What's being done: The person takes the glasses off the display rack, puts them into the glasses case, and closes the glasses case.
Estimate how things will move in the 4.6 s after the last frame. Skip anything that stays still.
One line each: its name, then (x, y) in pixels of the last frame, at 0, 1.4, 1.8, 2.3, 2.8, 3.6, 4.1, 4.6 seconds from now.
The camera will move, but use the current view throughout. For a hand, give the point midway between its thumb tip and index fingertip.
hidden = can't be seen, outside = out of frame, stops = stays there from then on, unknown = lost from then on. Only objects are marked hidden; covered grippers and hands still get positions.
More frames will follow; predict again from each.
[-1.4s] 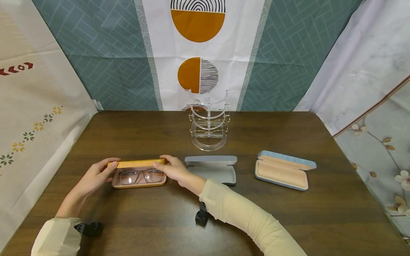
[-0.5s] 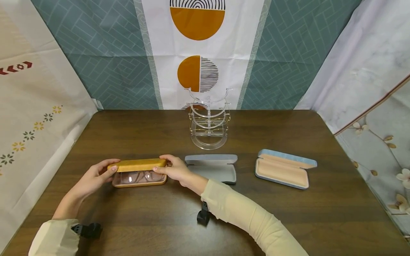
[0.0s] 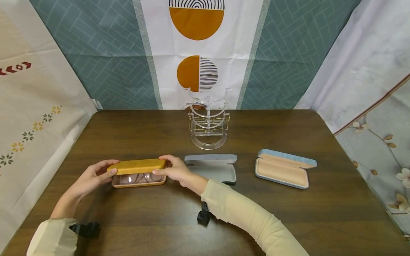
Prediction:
left hand: (115, 166) (117, 171) (117, 171) (113, 168) (117, 165) (137, 167) (148, 170) (162, 171)
right hand: (153, 165) (154, 167) (155, 166) (155, 165) (155, 165) (167, 169) (177, 171) (191, 171)

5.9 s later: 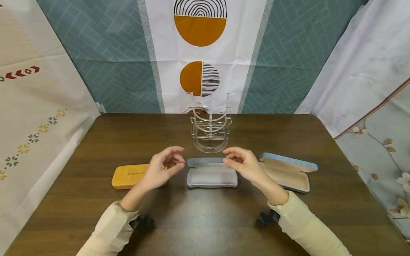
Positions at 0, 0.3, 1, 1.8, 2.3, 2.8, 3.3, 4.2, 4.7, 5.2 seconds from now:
left hand: (183, 159) (182, 150) (184, 134) (185, 121) (186, 117) (190, 117) (191, 117) (191, 117) (189, 119) (186, 122)
right hand: (221, 157) (225, 150) (228, 135) (231, 122) (230, 119) (229, 119) (228, 119) (229, 118) (229, 121) (227, 124)

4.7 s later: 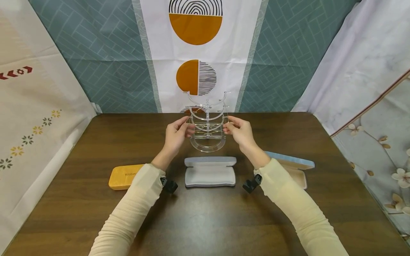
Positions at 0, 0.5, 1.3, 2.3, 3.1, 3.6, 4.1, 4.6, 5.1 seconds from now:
gold wire-frame glasses: (208, 128) (208, 130) (205, 135) (206, 145) (207, 147) stops
left hand: (186, 119) (183, 122) (179, 127) (184, 139) (184, 143) (184, 144) stops
right hand: (226, 120) (224, 123) (223, 127) (228, 136) (228, 140) stops

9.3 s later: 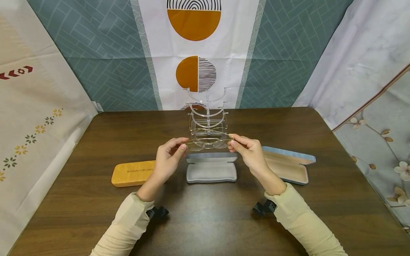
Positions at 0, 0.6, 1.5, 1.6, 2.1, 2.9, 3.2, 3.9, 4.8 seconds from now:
left hand: (185, 143) (184, 143) (186, 145) (186, 144) (190, 146) (192, 151) (191, 151) (190, 150) (191, 153)
right hand: (228, 139) (228, 140) (228, 142) (229, 142) (231, 141) (229, 143) (228, 142) (225, 147) (228, 149)

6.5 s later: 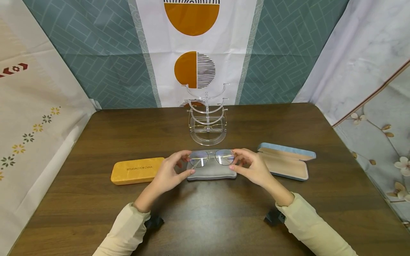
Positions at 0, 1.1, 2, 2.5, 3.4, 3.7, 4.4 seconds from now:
gold wire-frame glasses: (211, 157) (211, 164) stops
left hand: (191, 162) (191, 169) (192, 170) (192, 170) (192, 171) (189, 170) (182, 167)
right hand: (229, 160) (227, 167) (226, 168) (226, 169) (228, 167) (229, 165) (235, 164)

